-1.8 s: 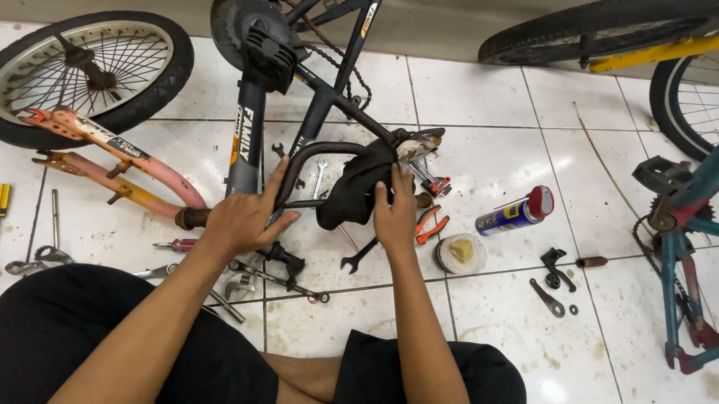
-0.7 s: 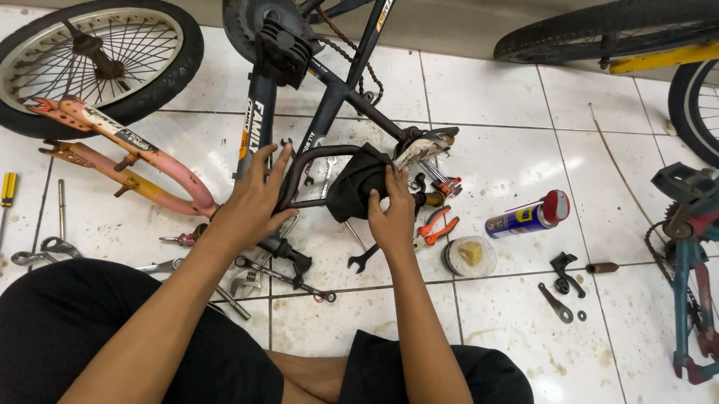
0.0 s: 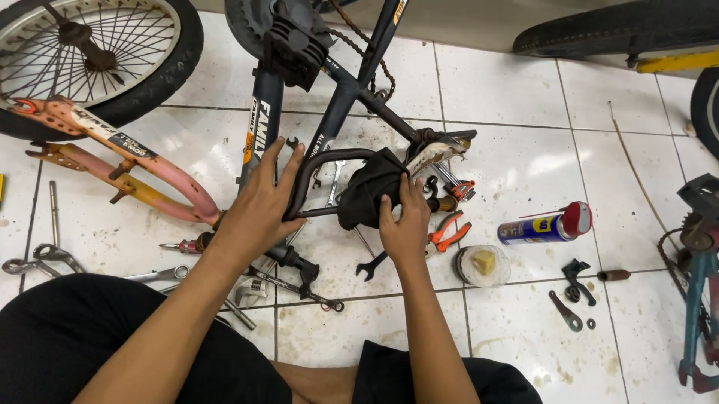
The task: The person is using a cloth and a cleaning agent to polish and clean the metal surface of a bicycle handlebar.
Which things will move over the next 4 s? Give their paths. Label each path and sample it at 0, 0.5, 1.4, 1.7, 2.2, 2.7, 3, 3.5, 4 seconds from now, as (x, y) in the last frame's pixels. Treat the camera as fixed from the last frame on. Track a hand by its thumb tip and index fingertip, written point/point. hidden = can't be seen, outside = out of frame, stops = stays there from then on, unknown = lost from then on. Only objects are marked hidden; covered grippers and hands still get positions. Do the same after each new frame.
dark metal bicycle handlebar: (346, 155) (345, 151) (345, 157) (350, 156) (352, 158) (355, 166) (358, 167) (357, 163) (351, 158)
black cloth: (368, 189) (367, 184) (350, 183) (368, 183) (367, 179) (374, 192) (381, 220) (377, 199) (371, 202)
left hand: (299, 222)/(302, 143) (301, 216)/(296, 159) (317, 217)/(300, 171) (319, 219)/(302, 171) (322, 219)/(306, 171) (321, 225)/(310, 173) (313, 224)/(314, 179) (317, 222)/(306, 171) (312, 220)/(299, 167)
right hand: (384, 195)/(402, 174) (363, 189)/(400, 171) (360, 186)/(350, 140) (378, 194)/(384, 147) (355, 182)/(374, 143) (387, 174)/(407, 171) (323, 179)/(334, 144) (411, 184)/(430, 169) (393, 226)/(398, 198)

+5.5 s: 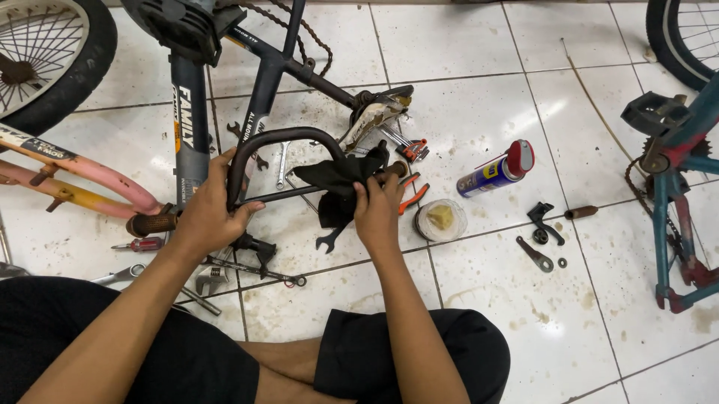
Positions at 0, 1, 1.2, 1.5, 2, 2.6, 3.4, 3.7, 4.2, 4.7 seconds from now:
black cloth: (342, 183) (335, 192) (338, 192) (337, 198) (291, 200) (344, 196) (345, 193) (337, 199) (324, 179) (305, 176)
right hand: (354, 184)/(361, 183) (345, 190)/(341, 184) (357, 191)/(358, 171) (350, 192)/(356, 168) (285, 215)/(271, 199) (360, 184)/(364, 168) (349, 177)/(370, 171) (347, 167)/(345, 162) (238, 149)/(236, 140) (311, 134)/(305, 124)

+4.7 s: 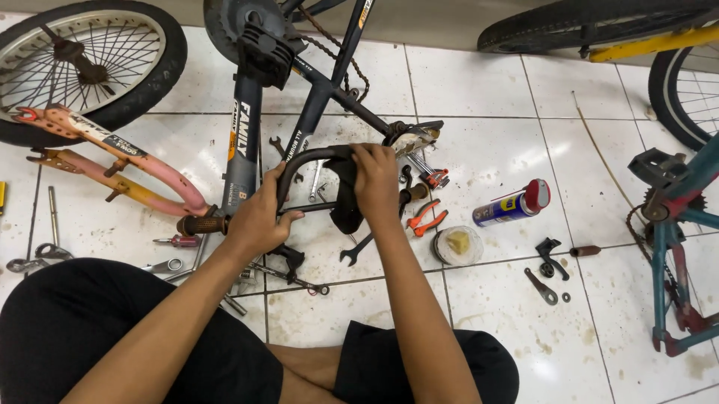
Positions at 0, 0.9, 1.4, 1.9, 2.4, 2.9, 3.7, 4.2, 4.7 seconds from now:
black cloth: (344, 191) (364, 213) (374, 213) (331, 203) (337, 215) (342, 217) (316, 228) (297, 237) (342, 221)
left hand: (299, 214)/(282, 171) (300, 214)/(280, 168) (300, 213)/(282, 165) (301, 212)/(283, 167) (300, 215)/(293, 163) (287, 224)/(296, 154) stops
right hand: (354, 154)/(349, 145) (383, 207)/(371, 188) (394, 208)/(403, 185) (343, 229)/(330, 197) (315, 231)/(305, 204) (346, 227)/(341, 202) (302, 243)/(286, 219) (313, 230)/(297, 206) (359, 222)/(356, 197)

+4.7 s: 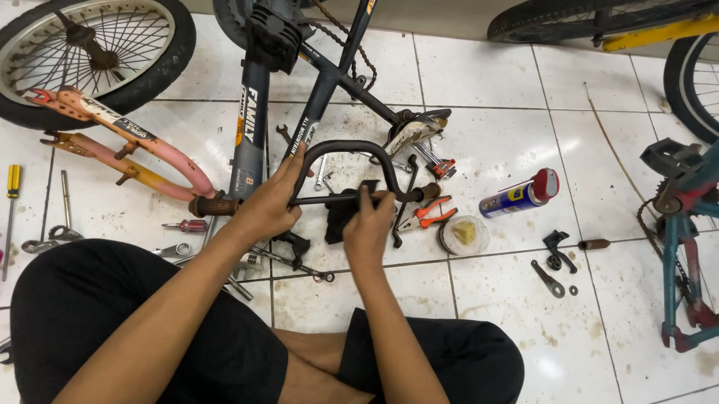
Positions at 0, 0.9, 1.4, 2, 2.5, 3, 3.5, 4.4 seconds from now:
black cloth: (346, 211) (323, 215) (337, 214) (334, 213) (346, 214) (331, 209) (333, 213) (313, 209)
right hand: (363, 212)/(360, 187) (308, 233)/(301, 201) (349, 220)/(352, 193) (343, 220)/(348, 193) (368, 218)/(368, 193) (328, 212)/(324, 193) (311, 211)/(302, 189) (321, 208)/(307, 194)

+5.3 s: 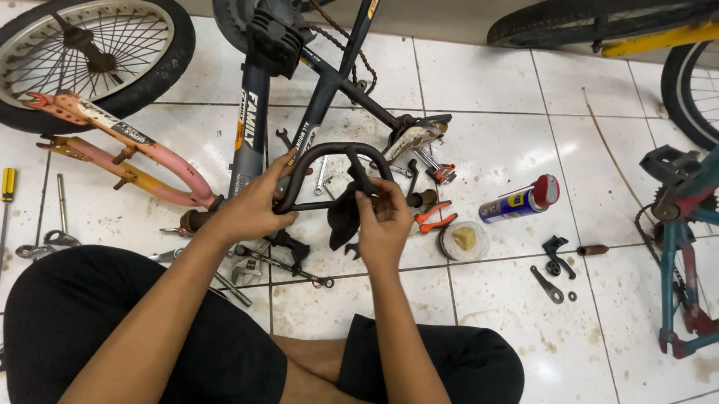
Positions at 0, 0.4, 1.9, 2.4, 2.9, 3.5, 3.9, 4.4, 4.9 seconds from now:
black cloth: (347, 205) (294, 184) (337, 178) (334, 177) (337, 177) (334, 176) (335, 177) (334, 177) (330, 167)
left hand: (292, 218)/(296, 151) (291, 217)/(303, 172) (285, 215)/(297, 176) (285, 215)/(294, 174) (284, 215)/(292, 172) (285, 214)/(294, 174) (284, 215)/(293, 175) (285, 216)/(293, 173) (290, 205)/(279, 161)
right hand: (355, 195)/(362, 180) (291, 201)/(290, 185) (390, 196)/(384, 153) (373, 196)/(375, 160) (373, 187)/(372, 161) (369, 187)/(369, 161) (368, 190)/(372, 157) (372, 190)/(376, 156) (395, 192)/(367, 157)

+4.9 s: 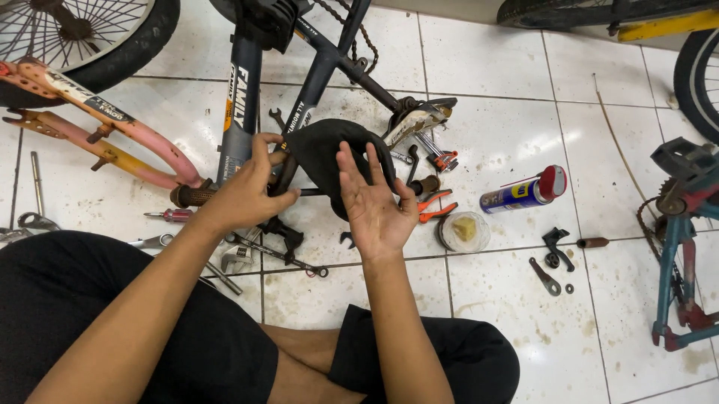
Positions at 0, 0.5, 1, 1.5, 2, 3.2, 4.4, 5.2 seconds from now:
left hand: (288, 193)/(276, 145) (303, 174)/(313, 151) (302, 172)/(306, 166) (303, 170)/(301, 173) (310, 197)/(306, 193) (306, 172)/(310, 186) (299, 172)/(309, 188) (301, 165)/(296, 194)
right hand: (400, 183)/(371, 144) (392, 189)/(359, 148) (386, 188)/(353, 149) (383, 190)/(352, 151) (381, 190)/(352, 150) (370, 192)/(351, 148) (368, 195)/(350, 147) (358, 201)/(349, 148)

